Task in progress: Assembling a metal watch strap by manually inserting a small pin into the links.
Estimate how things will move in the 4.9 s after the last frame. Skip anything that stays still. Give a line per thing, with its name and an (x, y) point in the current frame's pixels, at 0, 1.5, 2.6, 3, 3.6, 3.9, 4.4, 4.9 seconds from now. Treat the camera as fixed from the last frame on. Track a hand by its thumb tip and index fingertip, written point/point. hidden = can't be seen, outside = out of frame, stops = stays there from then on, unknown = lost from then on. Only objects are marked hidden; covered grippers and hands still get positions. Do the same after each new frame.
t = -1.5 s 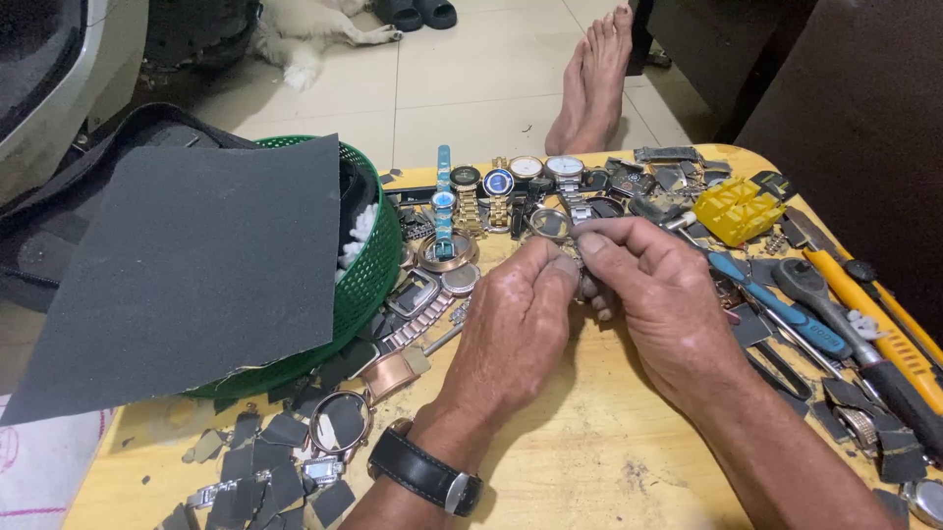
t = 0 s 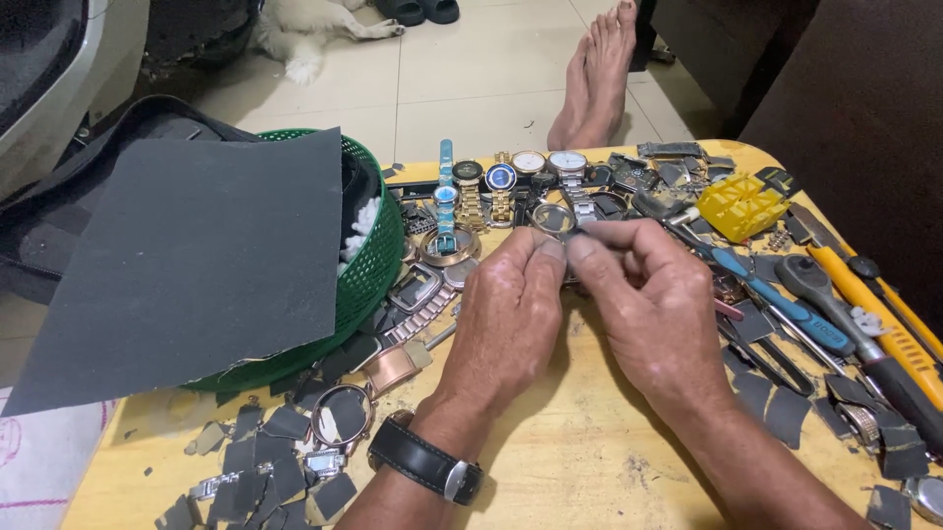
silver watch with metal link strap: (570, 271) (585, 266) stops
small dark sandpaper piece: (575, 234) (584, 244) (584, 244) (584, 242) (590, 242) (591, 241) (611, 235) (607, 237)
left hand: (554, 249)/(569, 280) (571, 273)/(587, 291) (573, 273)/(594, 288) (568, 271)/(591, 282) (574, 276)/(594, 285) (577, 276)/(596, 287) (568, 268)/(587, 270) (568, 268)/(587, 279)
right hand: (578, 256)/(583, 234) (603, 247)/(604, 228) (601, 235)/(597, 247) (604, 245)/(597, 231) (611, 240)/(612, 223) (611, 242)/(610, 223) (628, 237)/(623, 220) (634, 228)/(614, 218)

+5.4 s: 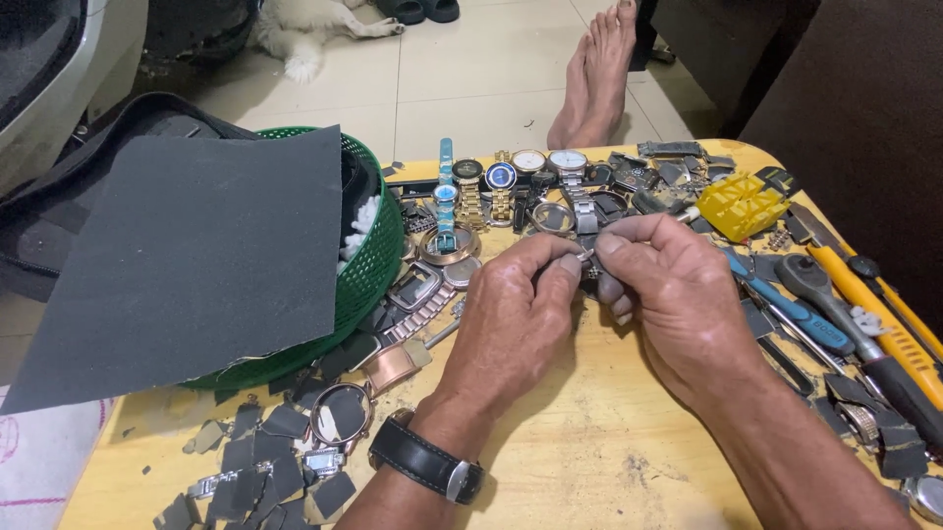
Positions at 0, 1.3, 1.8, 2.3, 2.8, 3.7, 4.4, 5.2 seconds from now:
left hand: (567, 268)/(589, 270) (563, 254)/(582, 270) (561, 255)/(583, 278) (552, 245)/(575, 272) (571, 260)/(584, 287) (584, 271)/(598, 294) (577, 270)/(590, 282) (564, 268)/(584, 291)
right hand: (608, 247)/(605, 238) (600, 248)/(599, 232) (595, 236)/(586, 258) (591, 247)/(578, 252) (598, 233)/(587, 248) (602, 239)/(589, 229) (610, 251)/(601, 222) (605, 251)/(597, 227)

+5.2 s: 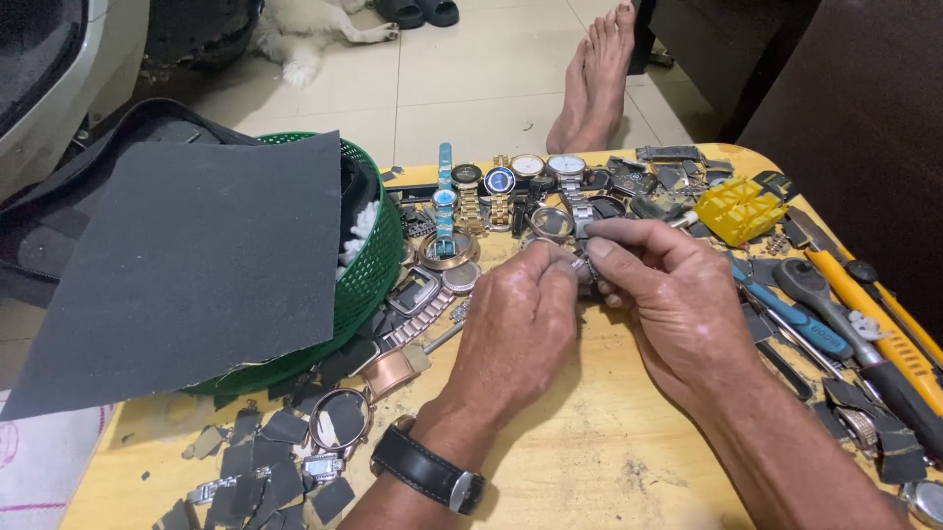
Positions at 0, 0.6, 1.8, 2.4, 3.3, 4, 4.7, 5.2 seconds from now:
silver watch with metal link strap: (582, 268) (576, 271) (573, 263) (584, 268) (574, 264) (560, 259) (553, 257) (549, 252)
small dark sandpaper piece: (581, 244) (572, 230) (584, 256) (613, 231) (598, 247) (574, 253) (575, 263) (569, 263)
left hand: (562, 273)/(582, 295) (562, 273)/(578, 287) (553, 265)/(577, 287) (562, 263)/(576, 283) (573, 264)/(581, 264) (555, 263)/(565, 257) stops
right hand: (603, 255)/(595, 231) (593, 252)/(587, 236) (604, 258)/(585, 239) (603, 255)/(595, 237) (617, 246)/(622, 220) (591, 276)/(583, 242) (589, 279)/(582, 253) (594, 280)/(579, 260)

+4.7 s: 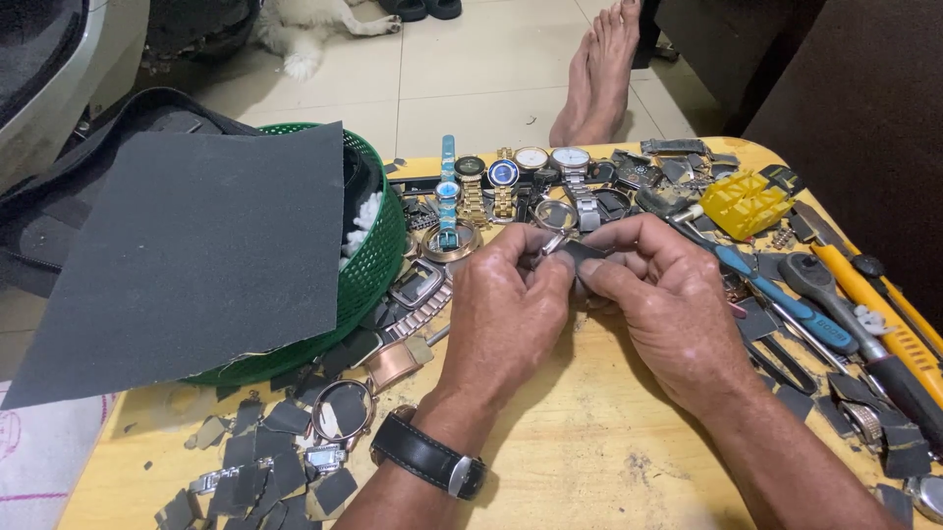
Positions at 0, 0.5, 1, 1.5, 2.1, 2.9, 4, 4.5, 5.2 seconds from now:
silver watch with metal link strap: (556, 247) (552, 242) (555, 241) (555, 237) (577, 253) (582, 263) (572, 265) (579, 266) (582, 262)
small dark sandpaper piece: (578, 253) (572, 254) (577, 257) (576, 248) (588, 237) stops
left hand: (558, 267)/(565, 252) (557, 262)/(565, 249) (564, 254)/(569, 247) (564, 256)/(573, 247) (566, 260)/(578, 237) (567, 258)/(574, 279) (551, 248)/(559, 272) (562, 251)/(569, 281) (554, 250)/(576, 272)
right hand: (592, 270)/(585, 244) (597, 270)/(582, 251) (597, 270)/(588, 255) (599, 267)/(598, 243) (594, 268)/(599, 236) (603, 254)/(600, 254) (594, 257)/(589, 271) (596, 251)/(590, 267) (605, 250)/(590, 272)

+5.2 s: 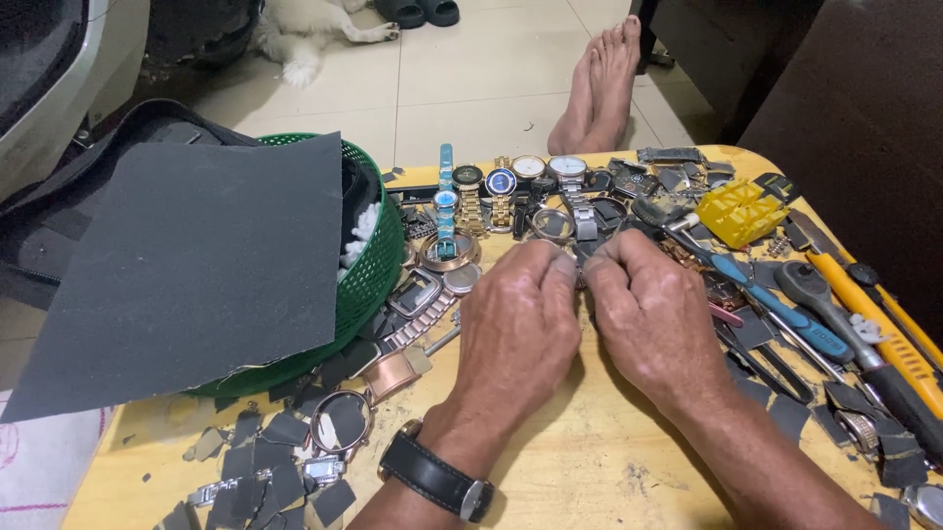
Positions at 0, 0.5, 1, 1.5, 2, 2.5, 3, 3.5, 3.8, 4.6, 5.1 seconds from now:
silver watch with metal link strap: (579, 274) (572, 273) (566, 276) (557, 252) (563, 262) (584, 282) (576, 280) (577, 280) (575, 278) (567, 269) (581, 271)
small dark sandpaper piece: (584, 253) (603, 246) (572, 262) (573, 256) (580, 254) (592, 258) (577, 261) (584, 264) (577, 259) (590, 248) (588, 252)
left hand: (552, 263)/(573, 284) (528, 248)/(557, 268) (551, 250)/(564, 264) (545, 261)/(566, 263) (558, 266)/(559, 250) (567, 271)/(577, 273) (557, 267)/(575, 278) (563, 264)/(579, 272) (562, 265)/(577, 269) (552, 260)/(553, 214) (561, 272)/(576, 270)
right hand: (602, 262)/(587, 283) (612, 261)/(595, 279) (576, 288)/(572, 271) (564, 279)/(578, 254) (598, 267)/(591, 252) (607, 270)/(598, 247) (598, 277)/(586, 253) (603, 276)/(586, 255) (593, 275)/(585, 250) (606, 267)/(602, 254) (604, 268)/(607, 262)

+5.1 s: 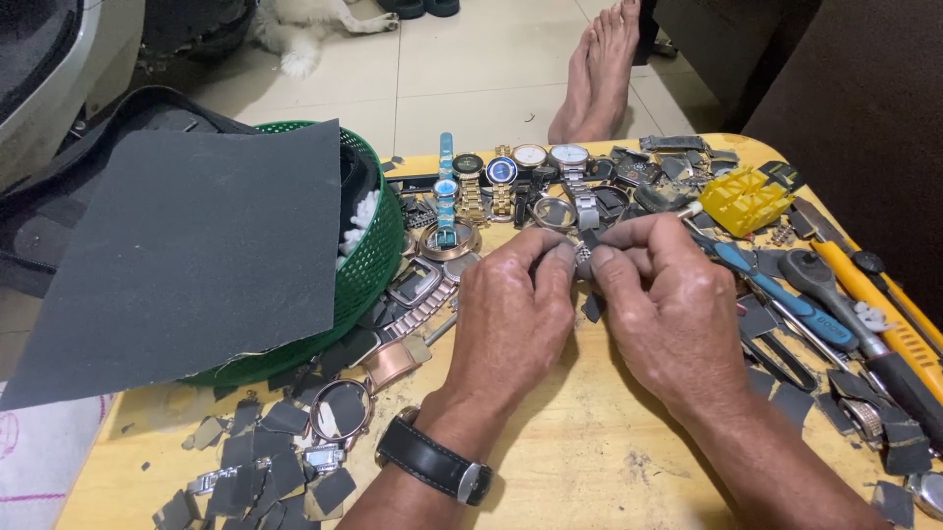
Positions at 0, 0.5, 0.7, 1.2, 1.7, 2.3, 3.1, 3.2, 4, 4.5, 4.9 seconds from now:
small dark sandpaper piece: (589, 240) (589, 239) (589, 240) (592, 240) (587, 239) (608, 223) (591, 240) stops
left hand: (562, 260)/(577, 257) (571, 261)/(574, 277) (569, 257)/(574, 272) (574, 261)/(576, 273) (588, 259)/(576, 283) (578, 262)/(583, 281) (579, 263)/(584, 279) (576, 262)/(582, 282) (577, 261)/(576, 293) (567, 256)/(579, 268) (567, 258)/(581, 270)
right hand: (605, 256)/(608, 250) (602, 259)/(603, 256) (604, 261)/(605, 259) (608, 259)/(604, 258) (608, 256)/(600, 248) (622, 244)/(625, 227) (608, 255)/(606, 252) (605, 260)/(601, 259) stops

